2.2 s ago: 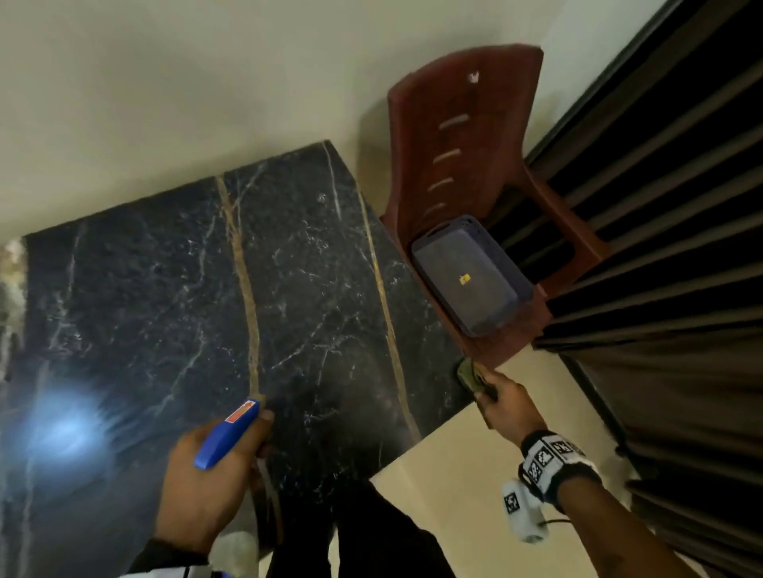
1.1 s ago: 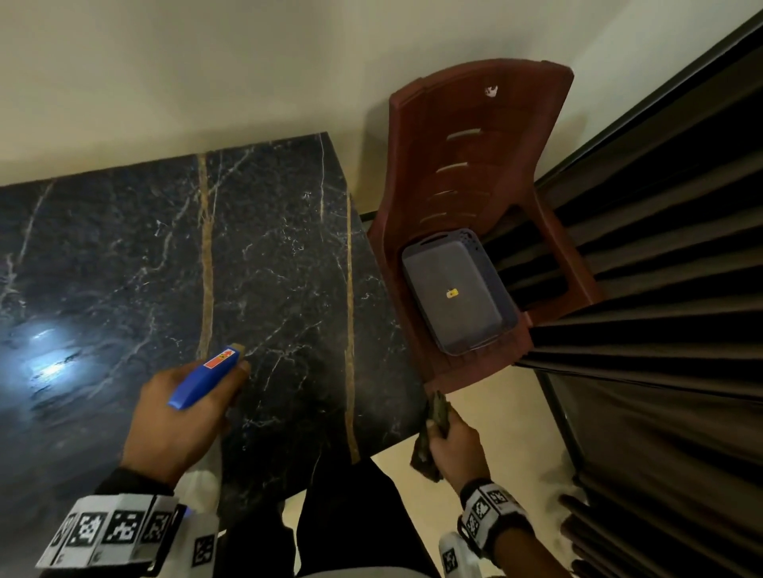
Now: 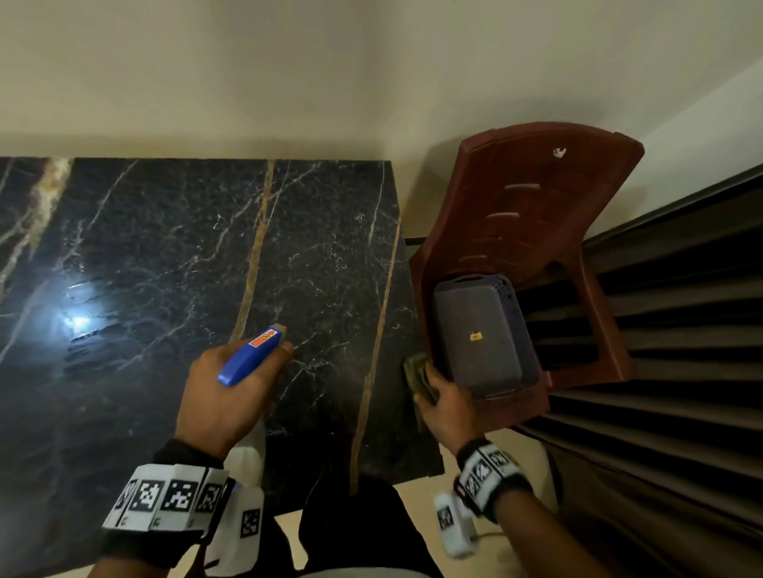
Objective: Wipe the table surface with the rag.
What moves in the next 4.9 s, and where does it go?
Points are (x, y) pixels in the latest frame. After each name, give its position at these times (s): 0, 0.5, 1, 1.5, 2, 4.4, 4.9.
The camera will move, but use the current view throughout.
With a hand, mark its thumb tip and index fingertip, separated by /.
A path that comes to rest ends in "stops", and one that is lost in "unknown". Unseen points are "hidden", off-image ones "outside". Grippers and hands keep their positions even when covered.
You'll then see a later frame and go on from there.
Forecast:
olive green rag: (416, 375) (403, 285) (416, 373) (408, 321) (391, 212) (338, 156) (361, 156)
spray bottle with blue head: (250, 355) (245, 347) (232, 332) (233, 337) (245, 310) (156, 256) (165, 281)
left hand: (284, 340)/(278, 374) (278, 336)/(273, 365) (265, 321)/(263, 347) (264, 324)/(261, 355) (274, 296)/(275, 319) (188, 236)/(198, 264) (205, 253)/(214, 276)
right hand: (415, 397)/(423, 365) (403, 302)/(408, 277) (417, 393)/(417, 362) (411, 344)/(412, 311) (390, 224)/(394, 202) (352, 168)/(338, 159) (366, 180)/(346, 152)

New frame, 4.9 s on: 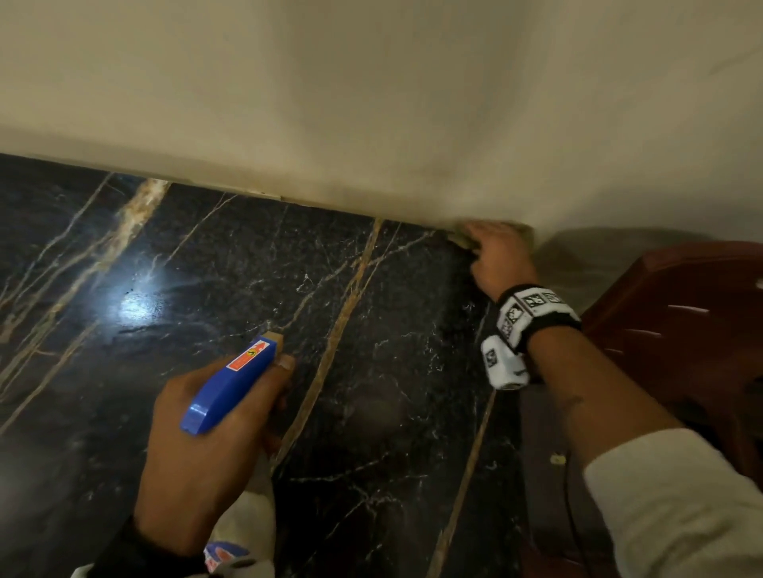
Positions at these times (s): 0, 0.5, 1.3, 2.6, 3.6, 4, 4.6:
olive green rag: (486, 234) (384, 216) (186, 181) (3, 153) outside outside (6, 165)
spray bottle with blue head: (231, 385) (167, 380) outside outside outside outside outside
left hand: (290, 355)/(292, 380) (232, 357)/(233, 379) outside outside outside outside outside
right hand: (485, 263)/(468, 224) (364, 233)/(355, 218) (163, 197)/(161, 193) outside outside outside (37, 171)/(36, 169)

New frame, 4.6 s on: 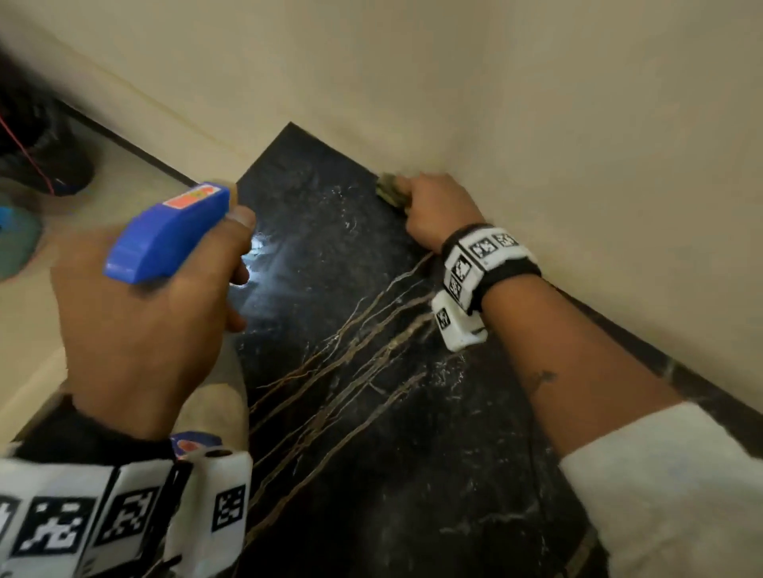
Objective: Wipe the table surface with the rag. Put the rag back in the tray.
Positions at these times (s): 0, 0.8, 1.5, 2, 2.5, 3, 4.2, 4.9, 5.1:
olive green rag: (392, 191) (569, 367) outside outside outside outside outside outside outside
spray bottle with blue head: (169, 231) (411, 380) outside outside hidden hidden outside outside outside
left hand: (222, 199)/(230, 227) (481, 352)/(460, 414) outside outside unknown
right hand: (420, 208)/(407, 200) (616, 416)/(618, 346) outside outside unknown

